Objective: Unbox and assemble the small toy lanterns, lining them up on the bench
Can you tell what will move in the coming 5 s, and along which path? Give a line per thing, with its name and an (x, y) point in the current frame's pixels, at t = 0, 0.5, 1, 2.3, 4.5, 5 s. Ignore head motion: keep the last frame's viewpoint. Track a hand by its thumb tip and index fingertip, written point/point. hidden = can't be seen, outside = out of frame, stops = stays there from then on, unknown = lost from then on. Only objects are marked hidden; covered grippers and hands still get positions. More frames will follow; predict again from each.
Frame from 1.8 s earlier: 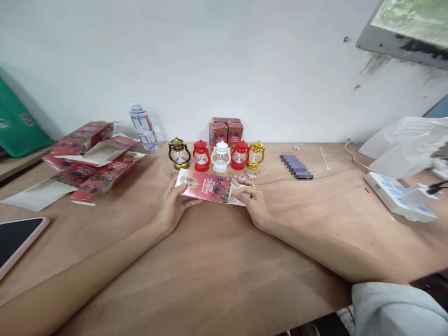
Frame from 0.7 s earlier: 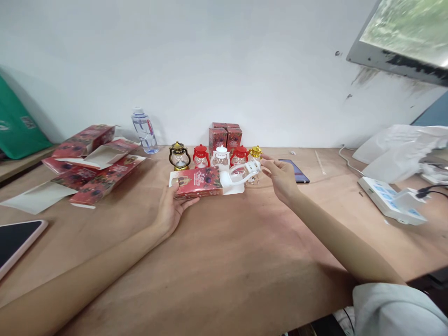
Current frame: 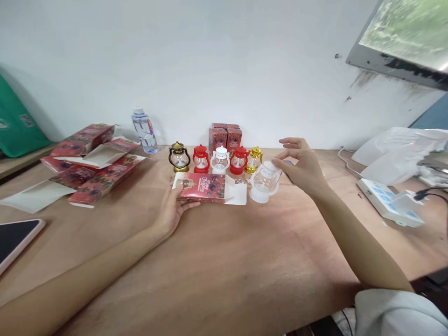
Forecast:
red printed cardboard box: (203, 187) (209, 195) (215, 205) (218, 208) (213, 199) (239, 197)
white toy lantern: (265, 182) (261, 189) stops
left hand: (184, 184)/(186, 182) (190, 189)/(188, 183) (203, 218)/(196, 184) (200, 220)/(203, 206) unknown
right hand: (272, 160)/(274, 165) (267, 172)/(268, 176) (224, 225)/(222, 179) unknown

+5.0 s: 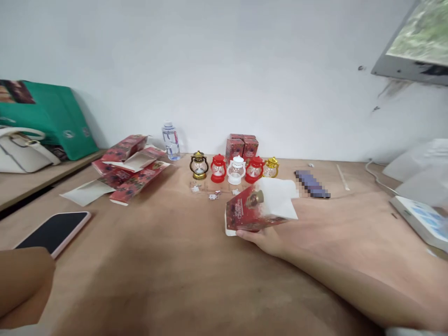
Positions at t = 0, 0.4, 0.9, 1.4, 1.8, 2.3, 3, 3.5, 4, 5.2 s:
red printed cardboard box: (255, 206) (242, 208) (220, 229) (226, 229) (227, 225) (228, 231) (227, 216) (229, 214) (226, 241) (240, 198)
right hand: (236, 235)/(237, 225) (254, 237)/(235, 225) (248, 236)/(229, 211) (258, 225)/(236, 210) (259, 218)/(238, 207) (256, 215)/(239, 206) (255, 252)/(246, 207) (238, 237)/(239, 204) (240, 247)/(236, 214) (248, 228)/(242, 209)

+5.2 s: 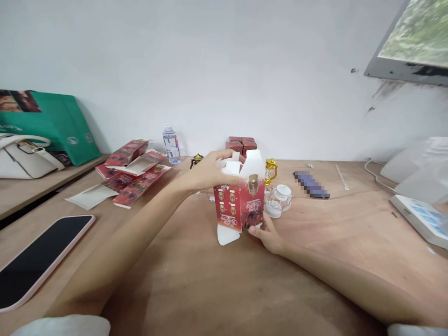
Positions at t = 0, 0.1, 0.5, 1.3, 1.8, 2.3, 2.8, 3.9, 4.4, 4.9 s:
red printed cardboard box: (239, 199) (239, 201) (243, 196) (245, 198) (248, 198) (219, 144) (125, 125) (141, 149) stops
white toy lantern: (279, 200) (279, 200) (279, 200) (279, 200) (279, 200) (279, 200) (279, 200) (279, 200) (279, 200) (261, 203)
left hand: (246, 183)/(245, 165) (246, 184)/(244, 164) (250, 167)/(244, 165) (236, 181)/(240, 165) (253, 172)/(248, 177) (210, 154)/(206, 143) (130, 124)/(107, 118) unknown
right hand: (247, 228)/(241, 209) (243, 229)/(238, 219) (245, 217)/(240, 214) (242, 220)/(239, 217) (242, 224)/(239, 226) (244, 216)/(239, 211) (242, 218)/(237, 218) (243, 257)/(235, 259) (276, 210)/(297, 198) (256, 214)/(260, 197)

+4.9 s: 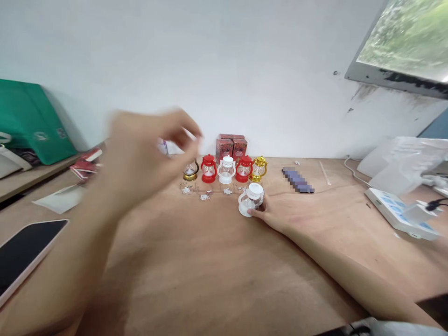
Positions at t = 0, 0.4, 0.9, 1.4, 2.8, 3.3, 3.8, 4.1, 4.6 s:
white toy lantern: (251, 200) (251, 211) (253, 213) (240, 232) (242, 228) (240, 228) (241, 227) (241, 227) (249, 213)
thin wire lantern handle: hidden hidden hidden (250, 224) hidden hidden hidden hidden (217, 202)
left hand: (198, 150)/(198, 147) (244, 216)/(243, 202) (248, 211)/(244, 213) (257, 208)/(241, 215) unknown
right hand: (247, 211)/(250, 194) (241, 219)/(241, 206) (241, 222)/(244, 209) (235, 252)/(231, 226) (238, 252)/(234, 234) (232, 249)/(232, 233) (234, 249)/(235, 234) (231, 247)/(233, 232) (239, 226)/(242, 219)

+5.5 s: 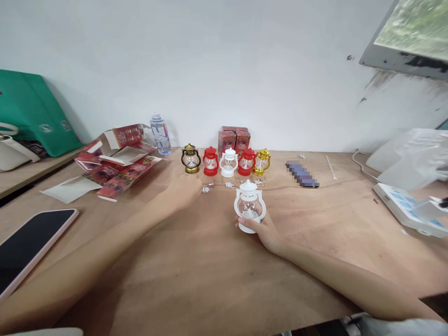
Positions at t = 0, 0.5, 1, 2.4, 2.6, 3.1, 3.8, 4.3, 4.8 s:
small white battery tab: (206, 189) (206, 189) (208, 189) (213, 181) stops
right hand: (238, 220)/(241, 211) (237, 222)/(240, 212) (238, 222)/(240, 213) (237, 222)/(241, 214) (238, 222)/(241, 214) (238, 222)/(240, 214) (240, 218)/(241, 210) (250, 194)/(240, 201) (260, 191)/(243, 197)

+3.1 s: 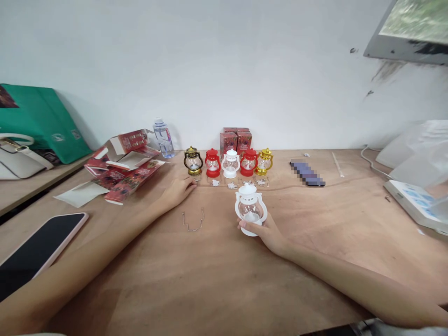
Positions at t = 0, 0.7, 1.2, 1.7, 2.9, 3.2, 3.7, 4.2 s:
small white battery tab: hidden hidden hidden hidden (233, 205) (231, 208) (212, 210) (195, 212)
left hand: (196, 185)/(194, 188) (226, 182)/(222, 182) (252, 220)/(255, 207) (246, 206)/(254, 204) (238, 203)/(233, 202) (235, 205)/(231, 204) (193, 210)/(194, 215) (188, 212)/(185, 218)
right hand: (240, 223)/(243, 215) (242, 220)/(243, 211) (253, 195)/(242, 202) (262, 192)/(245, 198) (259, 200)/(249, 195) (257, 202)/(246, 197) stops

